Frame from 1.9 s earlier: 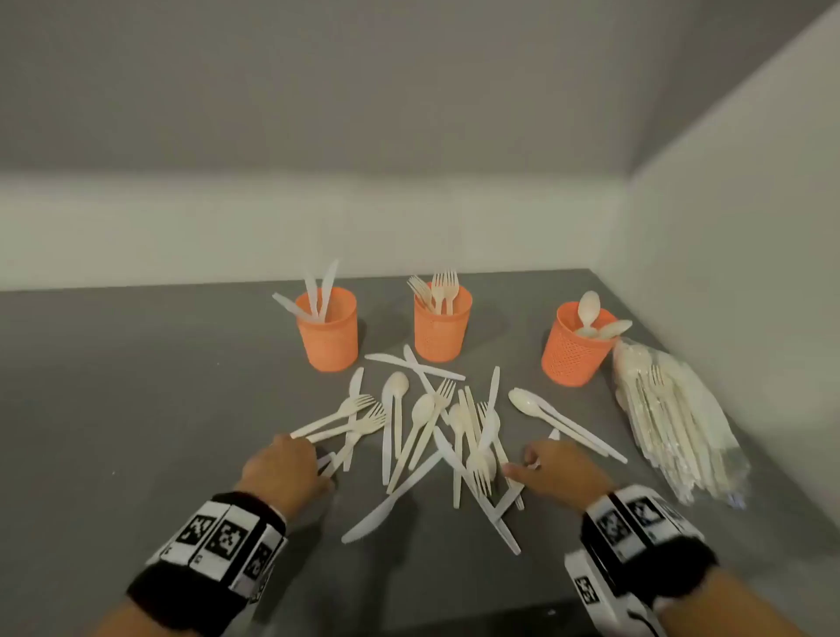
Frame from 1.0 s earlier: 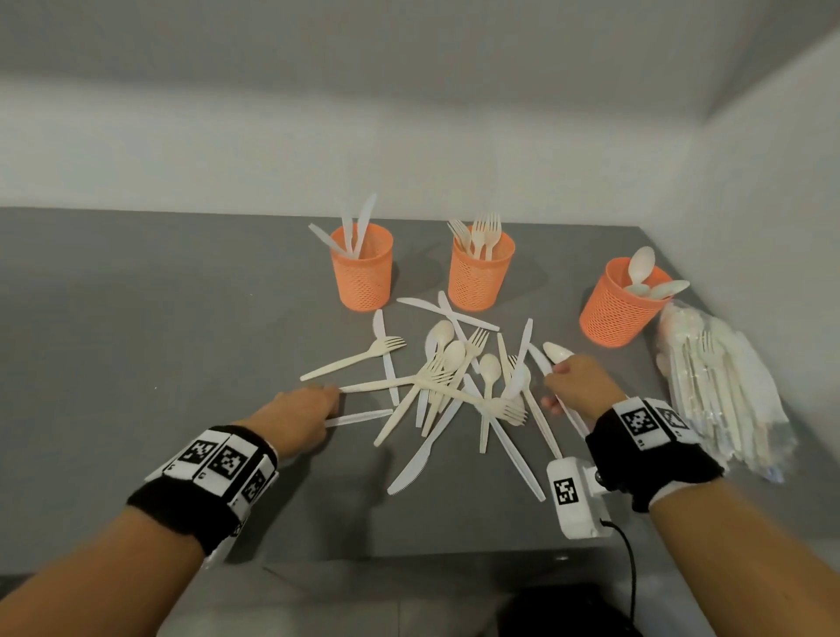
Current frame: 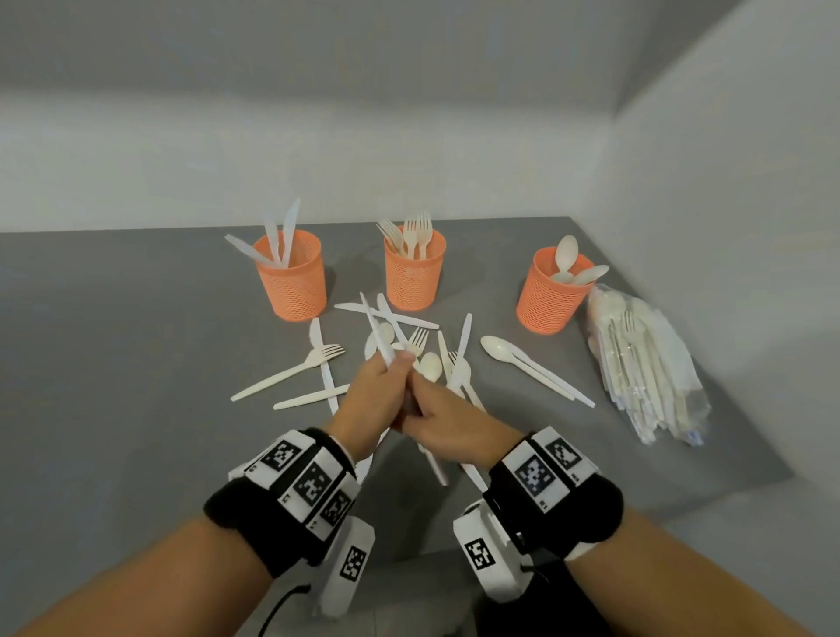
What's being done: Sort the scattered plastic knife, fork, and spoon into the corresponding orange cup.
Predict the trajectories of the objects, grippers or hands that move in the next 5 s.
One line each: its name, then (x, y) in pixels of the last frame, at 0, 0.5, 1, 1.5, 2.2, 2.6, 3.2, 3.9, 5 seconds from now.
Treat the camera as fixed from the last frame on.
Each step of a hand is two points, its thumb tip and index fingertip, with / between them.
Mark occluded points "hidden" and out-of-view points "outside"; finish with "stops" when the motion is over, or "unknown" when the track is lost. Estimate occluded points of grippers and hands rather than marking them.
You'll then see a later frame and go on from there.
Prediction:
cream plastic spoon: (524, 365) (508, 350) (443, 344) (465, 346) (461, 349) (425, 373) (408, 319) hidden hidden
white plastic knife: (452, 443) (452, 443) (452, 443) (452, 443) (452, 443) (452, 443) (392, 368) hidden hidden
white plastic knife: (385, 349) (368, 377) (349, 386) (339, 397) (324, 406) (318, 411) (301, 393) hidden hidden
cream plastic fork: (466, 385) (466, 385) (466, 385) (466, 385) (470, 367) hidden hidden hidden hidden
bunch of plastic cutlery: hidden hidden hidden hidden hidden hidden (417, 352) (281, 311) (288, 312)
left hand: (415, 351)/(426, 374) (379, 346)/(392, 358) (366, 352)/(379, 367) (354, 363)/(368, 378) (342, 373)/(354, 392) (338, 376)/(350, 396) (326, 349)/(338, 376) (291, 281)/(313, 292) (273, 288)/(279, 293)
right hand: (389, 408)/(377, 361) (529, 374)/(532, 366) (472, 352)/(455, 349) (475, 361)/(491, 366) (479, 378)/(486, 369) (423, 429)/(440, 387) (399, 342)/(391, 359) (283, 327)/(276, 313) (404, 322)/(388, 319)

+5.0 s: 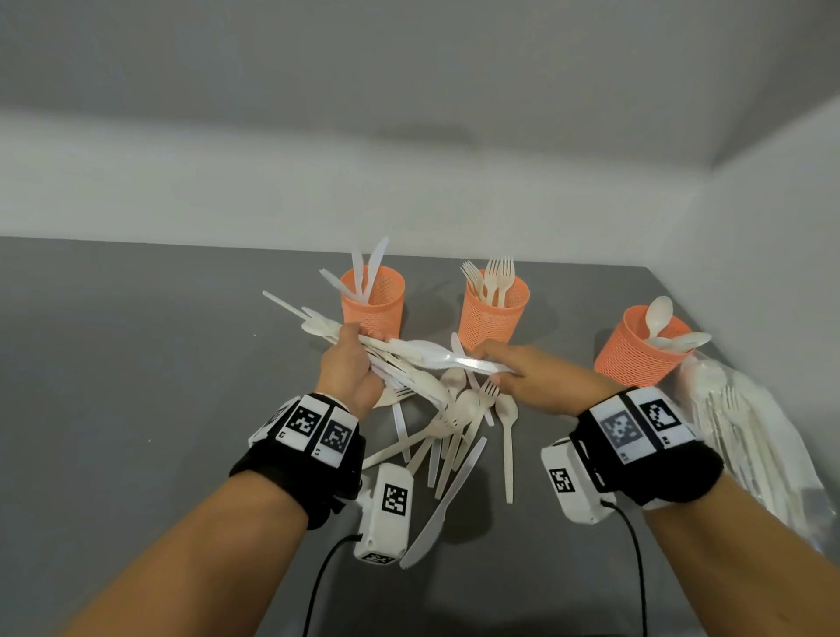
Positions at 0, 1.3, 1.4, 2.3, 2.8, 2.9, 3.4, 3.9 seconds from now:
bunch of plastic cutlery: (374, 352) (374, 354) (376, 354) (325, 353) (310, 327) (324, 322) (322, 301) (330, 321)
left hand: (360, 325)/(368, 333) (390, 315)/(405, 323) (391, 316)/(407, 315) (337, 328)/(339, 318) (324, 292)/(322, 300) (335, 290)/(334, 294) (320, 269)/(323, 280) (339, 288)/(341, 293)
right hand: (488, 375)/(470, 368) (376, 391)/(392, 387) (393, 385)/(393, 388) (415, 263)/(408, 266) (361, 260)/(378, 235) (385, 252)/(415, 215) (377, 317)/(376, 320) (415, 267)/(408, 260)

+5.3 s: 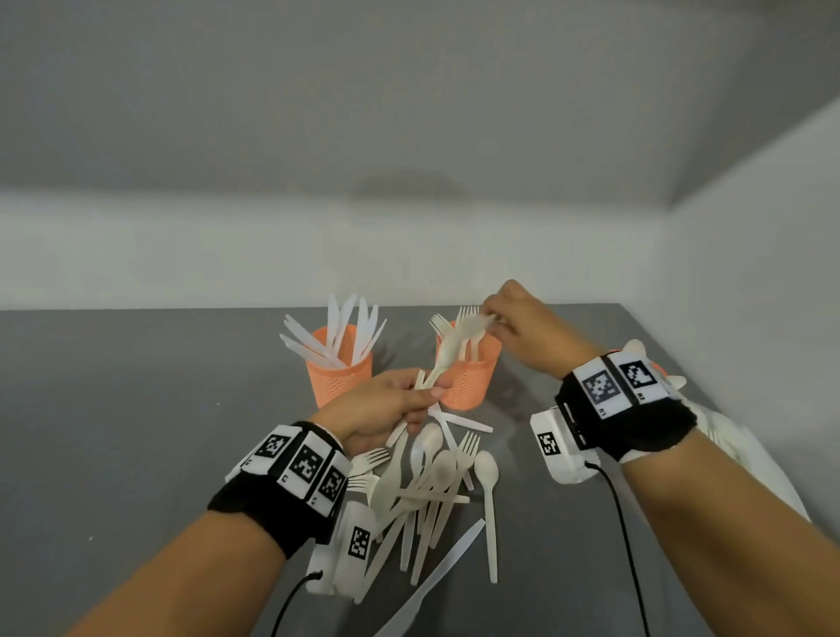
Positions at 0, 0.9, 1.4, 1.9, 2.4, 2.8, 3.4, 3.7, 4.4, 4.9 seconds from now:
white plastic knife: (430, 582) (430, 582) (430, 582) (430, 582) (430, 582) (430, 582) (430, 582) (430, 582) (430, 582) (403, 572)
cream plastic fork: (365, 462) (365, 462) (365, 462) (365, 462) (365, 462) (365, 462) (365, 462) (293, 498) (364, 481) hidden
white plastic knife: (363, 469) (363, 469) (363, 469) (363, 469) (363, 469) (363, 469) (363, 469) (363, 469) (388, 452) (396, 438)
cream plastic fork: (420, 494) (420, 494) (420, 494) (420, 494) (420, 494) (420, 494) (420, 494) (387, 478) (440, 507) (432, 547)
cream plastic fork: (377, 527) (377, 527) (377, 527) (377, 527) (377, 527) (377, 527) (377, 527) (378, 514) (380, 484) hidden
bunch of plastic cutlery: (427, 384) (430, 415) (495, 377) hidden hidden hidden hidden hidden hidden hidden
bunch of plastic cutlery: hidden hidden hidden hidden hidden hidden hidden hidden (374, 483) (387, 448)
left hand: (441, 390)/(457, 386) (448, 362)/(471, 365) (509, 419)/(527, 390) unknown
right hand: (497, 323)/(479, 321) (450, 308)/(441, 326) (493, 358)/(464, 360) unknown

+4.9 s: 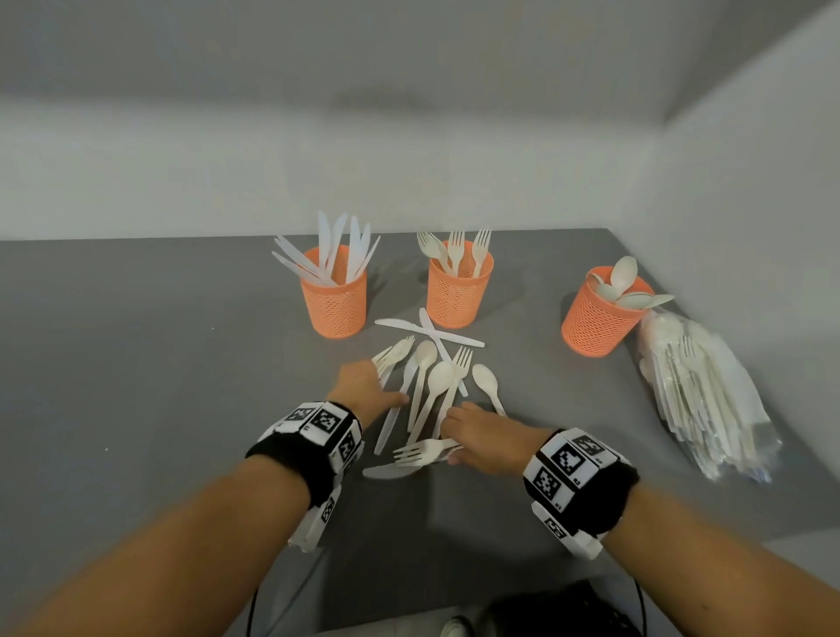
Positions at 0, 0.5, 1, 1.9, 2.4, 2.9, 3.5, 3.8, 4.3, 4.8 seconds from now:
white plastic knife: (429, 332) (429, 332) (429, 332) (429, 332) (429, 332) (429, 332) (419, 334) (416, 334) (422, 373) (354, 195)
white plastic knife: (441, 348) (441, 348) (441, 348) (441, 348) (441, 348) (441, 348) (441, 348) (435, 336) (416, 341) (362, 146)
cream plastic spoon: (491, 391) (491, 391) (491, 391) (496, 384) (504, 375) hidden hidden hidden hidden hidden
cream plastic fork: (430, 450) (500, 367) (476, 363) (492, 365) (501, 353) hidden hidden hidden hidden hidden
cream plastic spoon: (430, 401) (430, 401) (430, 401) (418, 388) (432, 386) hidden hidden hidden hidden hidden
bunch of plastic cutlery: (386, 364) (395, 373) (395, 376) (396, 393) (412, 391) (398, 345) (353, 318) (333, 323) (280, 317) (274, 314)
left hand: (407, 393)/(375, 388) (385, 397)/(375, 388) (406, 392)/(379, 389) (392, 413)/(373, 404) (396, 417)/(383, 404) (421, 329)/(431, 332) (379, 305)/(388, 321) (365, 315)/(361, 319) (309, 303)/(311, 311) (305, 298)/(309, 307)
right hand: (443, 454)/(441, 436) (507, 387)/(509, 391) (445, 392)/(482, 379) (504, 399)/(506, 411) (484, 367)/(482, 371) (409, 299)/(384, 341) (405, 283)/(379, 312) (452, 349)/(454, 344) (438, 380)/(439, 373) (344, 199)/(348, 191)

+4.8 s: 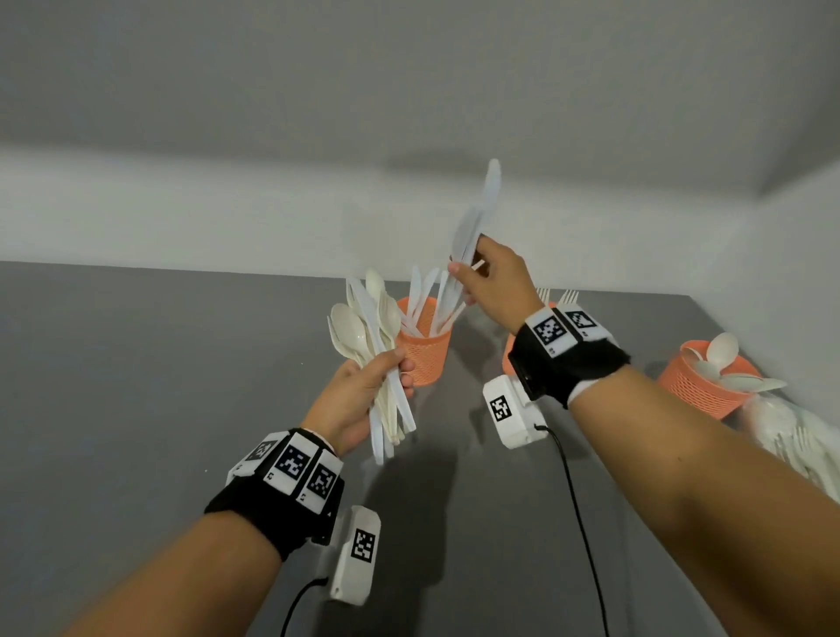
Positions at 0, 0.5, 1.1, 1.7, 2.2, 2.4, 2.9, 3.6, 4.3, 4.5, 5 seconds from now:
bunch of plastic cutlery: (377, 361) (375, 363) (410, 368) (404, 363) (417, 358) (422, 363) (419, 359) (433, 360) (432, 350) (421, 342) (413, 344)
left hand: (406, 348)/(409, 358) (402, 352)/(403, 358) (432, 362)/(441, 345) (434, 368)/(441, 344) (457, 372)/(463, 337) (453, 366)/(464, 335) (442, 327)/(452, 320) (434, 335)/(463, 327) (446, 335)/(447, 314) (435, 329)/(448, 309) (433, 326)/(437, 307)
right hand: (451, 260)/(452, 251) (438, 273)/(448, 248) (425, 341)/(438, 357) (454, 342)/(445, 346) (435, 408)/(435, 350) (439, 409)/(437, 408) (440, 376)/(443, 362) (448, 380)/(437, 364) (448, 352)/(435, 346) (447, 342)/(434, 348) (446, 361)/(451, 354)

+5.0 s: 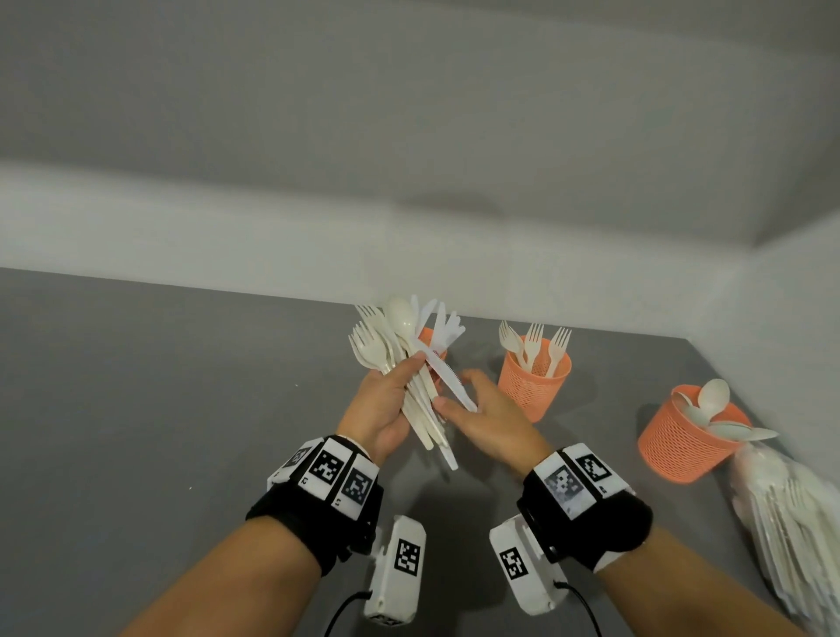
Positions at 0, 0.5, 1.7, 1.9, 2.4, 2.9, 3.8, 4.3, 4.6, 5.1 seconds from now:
bunch of plastic cutlery: (404, 374) (414, 378) (374, 371) (423, 371) (491, 395) (512, 402) (500, 380) (489, 382) (497, 377) (497, 386)
left hand: (424, 357)/(430, 339) (437, 358)/(450, 341) (401, 357)/(408, 360) (462, 368)/(455, 373) (523, 398)/(522, 400) (545, 410)/(546, 412) (510, 351)/(536, 351) (495, 358)/(515, 360) (497, 345)/(526, 361) (512, 369)/(524, 362)
right hand: (434, 393)/(441, 386) (428, 387)/(429, 398) (423, 283)/(423, 262) (446, 288)/(434, 304) (543, 301)/(539, 295) (542, 346)/(542, 356) (503, 391)/(502, 371) (515, 380)/(507, 363) (491, 397)/(488, 385) (512, 364)/(503, 364)

